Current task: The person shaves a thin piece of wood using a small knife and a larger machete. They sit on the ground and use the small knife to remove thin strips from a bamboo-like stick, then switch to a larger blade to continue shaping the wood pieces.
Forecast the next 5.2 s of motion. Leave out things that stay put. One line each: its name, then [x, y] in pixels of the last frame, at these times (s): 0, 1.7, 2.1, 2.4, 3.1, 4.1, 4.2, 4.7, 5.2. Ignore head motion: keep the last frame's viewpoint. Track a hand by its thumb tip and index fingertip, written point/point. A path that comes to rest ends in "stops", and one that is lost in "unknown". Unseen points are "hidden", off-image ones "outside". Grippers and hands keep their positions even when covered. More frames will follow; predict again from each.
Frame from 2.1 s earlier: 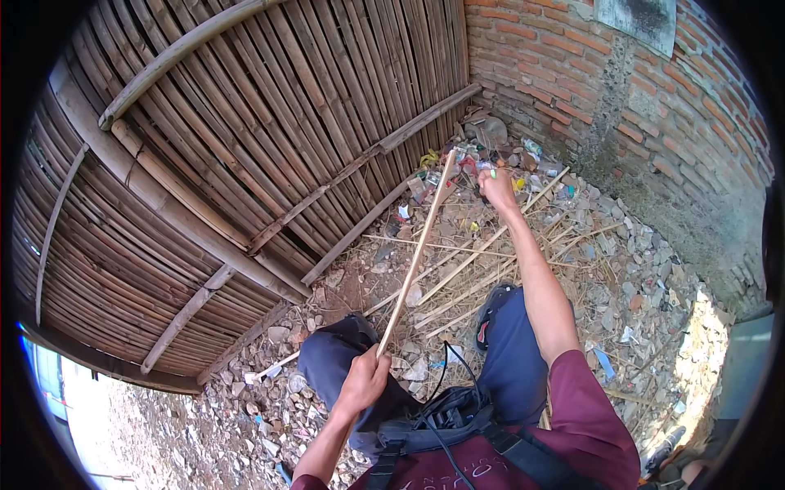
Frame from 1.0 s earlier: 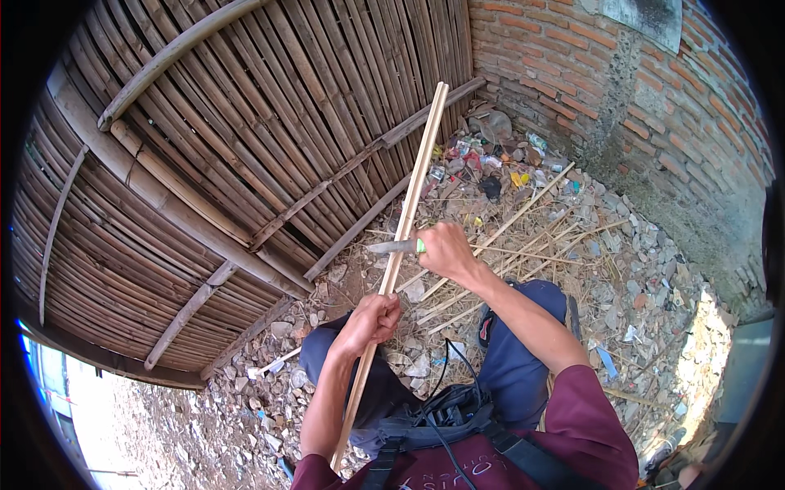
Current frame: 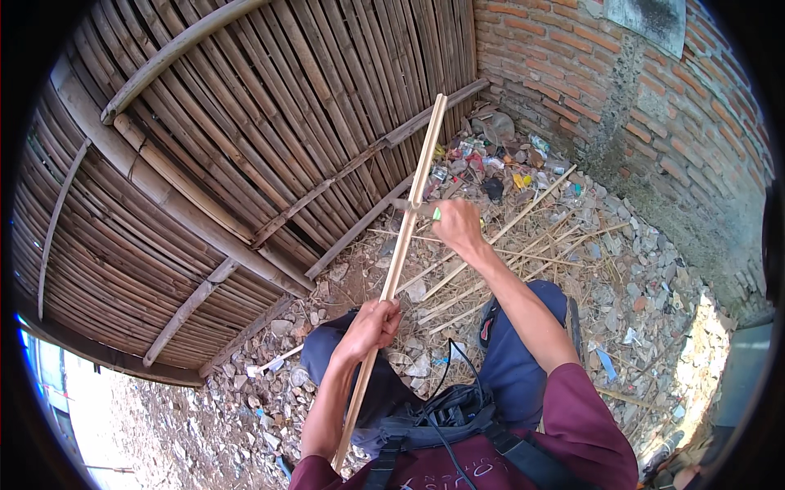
long pale bamboo strip: [392, 276] [404, 290] [409, 291] [412, 298] [384, 283] [390, 270] [387, 270] [387, 280] [396, 285]
small green-handled knife: [429, 211] [450, 192] [464, 183] [475, 171] [456, 206] [410, 252] [410, 247] [430, 206] [425, 228]
left hand: [393, 302]/[384, 321] [394, 341]/[388, 360] [394, 352]/[389, 371] [396, 362]/[390, 379] [384, 319]/[374, 335] [392, 302]/[380, 322] [391, 304]/[379, 324] [389, 319]/[377, 338] [393, 334]/[379, 350]
right hand: [442, 215]/[436, 219] [459, 196]/[455, 195] [472, 188]/[466, 188] [487, 176]/[485, 175] [456, 217]/[455, 225] [413, 246]/[410, 247] [414, 240]/[411, 243] [442, 213]/[429, 205] [432, 221]/[426, 221]

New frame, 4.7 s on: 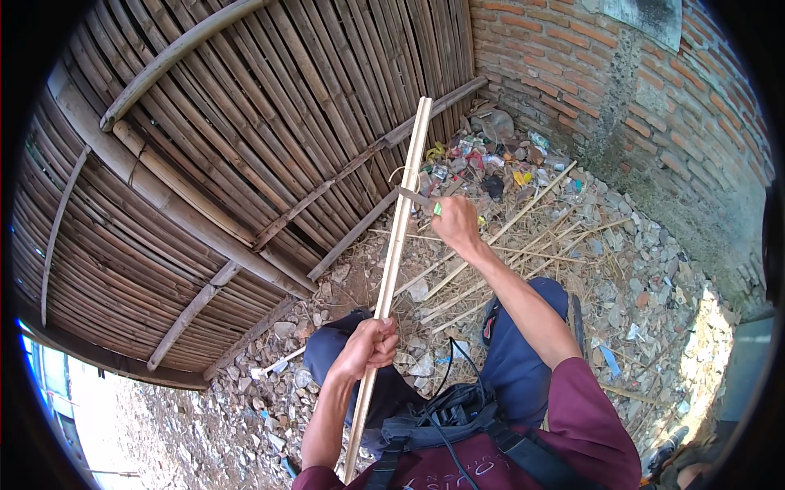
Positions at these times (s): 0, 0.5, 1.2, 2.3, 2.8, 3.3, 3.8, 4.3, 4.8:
long pale bamboo strip: [389, 279] [398, 285] [401, 294] [393, 270] [390, 273] [400, 285] [406, 290] [408, 297] [388, 277]
small green-handled knife: [430, 205] [426, 227] [445, 201] [418, 237] [432, 208] [436, 204] [451, 184] [464, 169] [499, 156]
left hand: [391, 319]/[379, 338] [395, 333]/[382, 349] [394, 351]/[383, 366] [394, 313]/[386, 344] [392, 314]/[384, 346] [398, 328]/[390, 355] [398, 341]/[392, 369] [395, 353]/[391, 379] [364, 352]/[359, 375]
right hand: [442, 212]/[430, 204] [433, 220]/[427, 220] [454, 202]/[445, 203] [421, 233]/[411, 232] [439, 209]/[430, 205] [440, 207]/[432, 203] [454, 183]/[455, 190] [463, 177]/[464, 179] [491, 176]/[481, 173]

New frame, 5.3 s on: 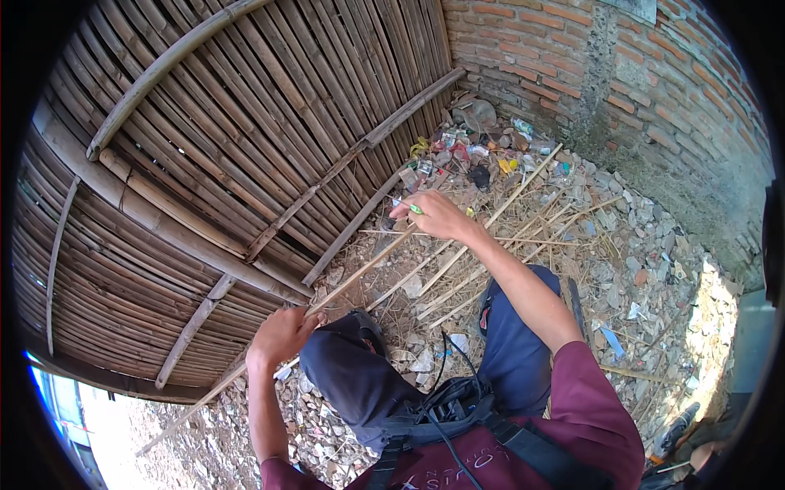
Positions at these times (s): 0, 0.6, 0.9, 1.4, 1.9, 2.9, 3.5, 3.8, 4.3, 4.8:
long pale bamboo strip: [307, 315] [261, 240] [300, 116] [338, 126] [322, 168] [396, 187] [395, 201] [399, 204] [408, 210] [419, 222]
small green-handled knife: [411, 206] [409, 208] [433, 181] [423, 202] [443, 171] [411, 208] [411, 193] [422, 181] [423, 193] [465, 160]
left hand: [317, 317]/[298, 328] [279, 219]/[267, 202] [311, 249]/[285, 239] [381, 195]/[373, 184] [341, 215]/[344, 215] [393, 231]/[401, 231] [392, 235]/[395, 242] [396, 236]/[398, 243] [403, 242]/[403, 248] [415, 257]/[410, 261]
right hand: [414, 210]/[397, 209] [397, 226]/[391, 236] [412, 193]/[403, 202] [404, 209]/[391, 216] [427, 162]/[418, 176] [416, 209]/[414, 204] [419, 196]/[415, 192] [429, 187]/[422, 179] [427, 195]/[429, 193] [465, 175]/[465, 172]

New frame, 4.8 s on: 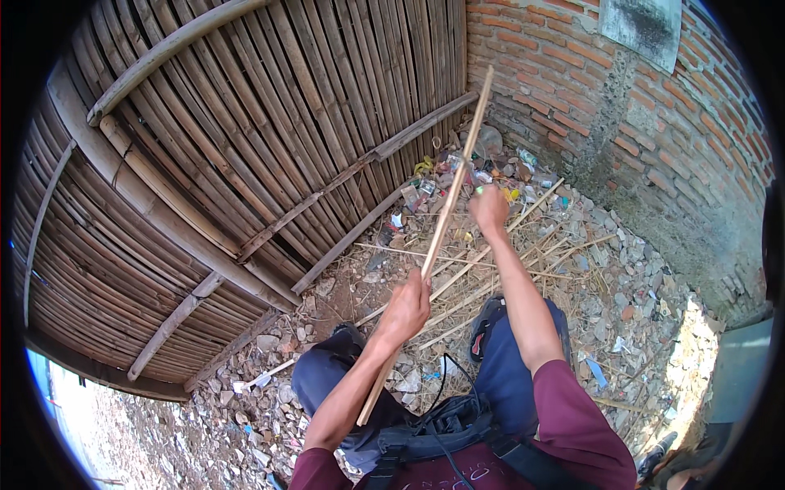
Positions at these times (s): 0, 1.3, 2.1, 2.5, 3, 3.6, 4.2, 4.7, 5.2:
long pale bamboo strip: [434, 247] [417, 234] [432, 213] [432, 213] [430, 224] [437, 223] [450, 232] [443, 226] [445, 222]
small green-handled knife: [477, 187] [441, 223] [443, 223] [451, 204] [442, 215] [450, 210] [495, 180] [496, 180] [477, 178]
left hand: [428, 282]/[420, 286] [414, 267]/[407, 265] [426, 271]/[411, 269] [425, 268]/[411, 265] [423, 271]/[408, 269] [428, 273]/[413, 272] [432, 283]/[419, 284] [425, 272]/[432, 286] [428, 266]/[421, 274]
right hand: [475, 202]/[476, 199] [447, 226]/[445, 224] [444, 220]/[444, 217] [452, 206]/[452, 205] [441, 217]/[446, 217] [452, 211]/[460, 213] [490, 179]/[496, 189] [489, 163]/[461, 178] [462, 178]/[456, 185]

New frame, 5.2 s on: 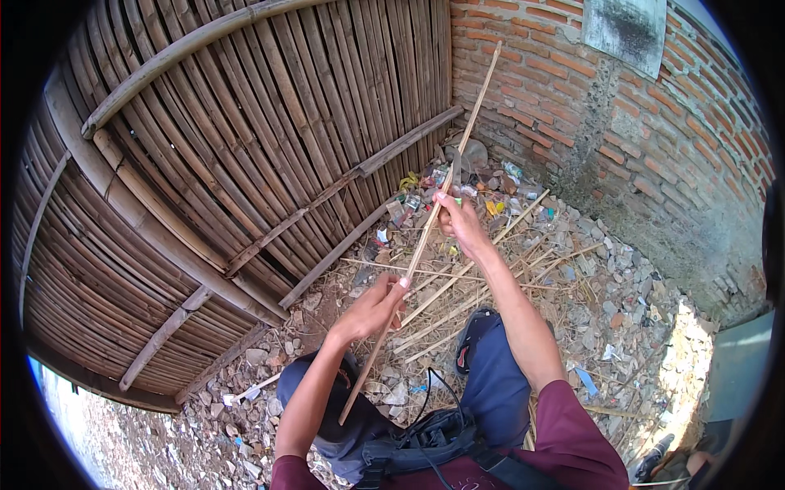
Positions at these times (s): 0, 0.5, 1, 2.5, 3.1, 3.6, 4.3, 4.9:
long pale bamboo strip: [424, 238] [407, 247] [395, 245] [394, 263] [398, 286] [391, 299] [369, 277] [377, 274]
small green-handled knife: [456, 194] [453, 195] [428, 226] [440, 211] [452, 204] [493, 206] [397, 266] [387, 285]
left hand: [407, 281]/[402, 288] [431, 248]/[405, 246] [395, 260]/[387, 267] [385, 289]/[376, 293] [378, 347]/[366, 349] [368, 381]/[364, 392] [361, 322]/[359, 344] [379, 314]/[374, 337]
right hand: [442, 194]/[436, 201] [435, 194]/[430, 204] [425, 234]/[414, 233] [432, 225]/[433, 226] [459, 212]/[459, 211] [496, 214]/[497, 212] [403, 266]/[394, 263] [396, 287]/[388, 282]

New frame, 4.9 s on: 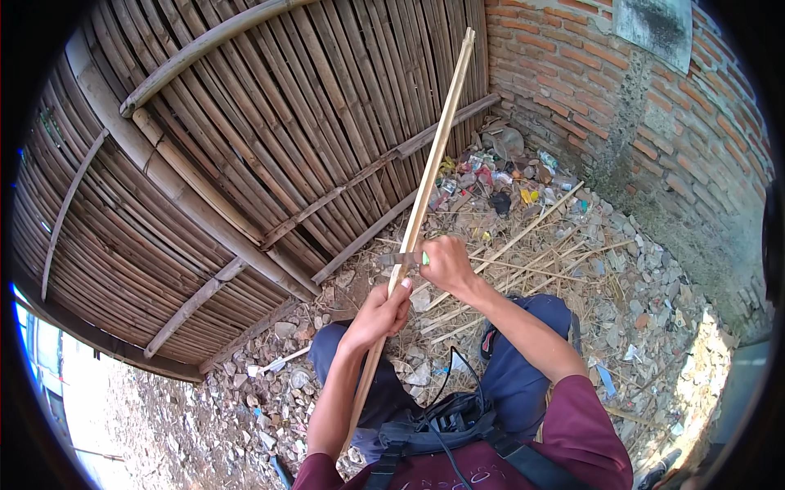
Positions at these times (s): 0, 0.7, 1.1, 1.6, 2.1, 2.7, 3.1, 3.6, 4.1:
long pale bamboo strip: [407, 245] [406, 239] [419, 253] [399, 257] [409, 248] [406, 253] [411, 265] [425, 277] [404, 276]
small green-handled knife: [417, 258] [420, 242] [466, 190] [431, 240] [417, 256] [425, 237] [446, 213] [469, 187] [473, 202]
left hand: [407, 283]/[401, 306] [405, 277]/[398, 302] [407, 312]/[398, 336] [396, 297]/[393, 318] [406, 287]/[402, 309] [402, 293]/[397, 321] [404, 315]/[398, 339] [405, 344]/[397, 361] [388, 341]/[380, 360]
right hand: [425, 261]/[418, 255] [424, 237]/[421, 235] [465, 201]/[461, 200] [440, 242]/[433, 239] [424, 255]/[421, 250] [433, 230]/[430, 230] [451, 220]/[446, 217] [469, 196]/[469, 199] [461, 206]/[458, 214]

